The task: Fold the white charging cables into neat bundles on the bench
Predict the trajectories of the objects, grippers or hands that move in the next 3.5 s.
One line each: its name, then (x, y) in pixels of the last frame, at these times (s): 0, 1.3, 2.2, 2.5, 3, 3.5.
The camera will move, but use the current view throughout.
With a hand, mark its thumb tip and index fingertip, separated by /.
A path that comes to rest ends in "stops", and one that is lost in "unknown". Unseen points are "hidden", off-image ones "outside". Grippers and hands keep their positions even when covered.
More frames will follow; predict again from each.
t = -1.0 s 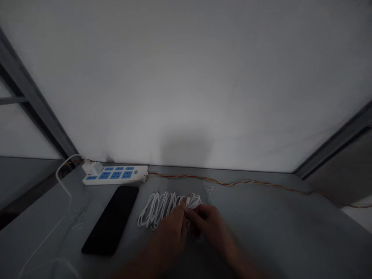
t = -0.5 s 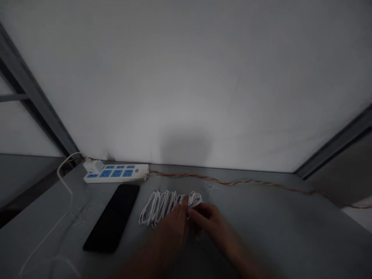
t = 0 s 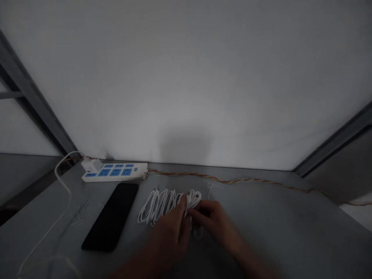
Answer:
bundled white charging cable: (191, 203) (192, 215) (189, 220) (188, 225) (239, 184) (249, 197)
left hand: (185, 217)/(188, 196) (190, 213)/(191, 207) (191, 210)/(188, 198) (188, 208)/(187, 197) (177, 200)/(181, 199) (169, 200)/(170, 197)
right hand: (187, 208)/(189, 220) (191, 220)/(190, 225) (199, 207)/(192, 199) (190, 222)/(178, 208) (238, 189)/(238, 187) (211, 192)/(212, 186)

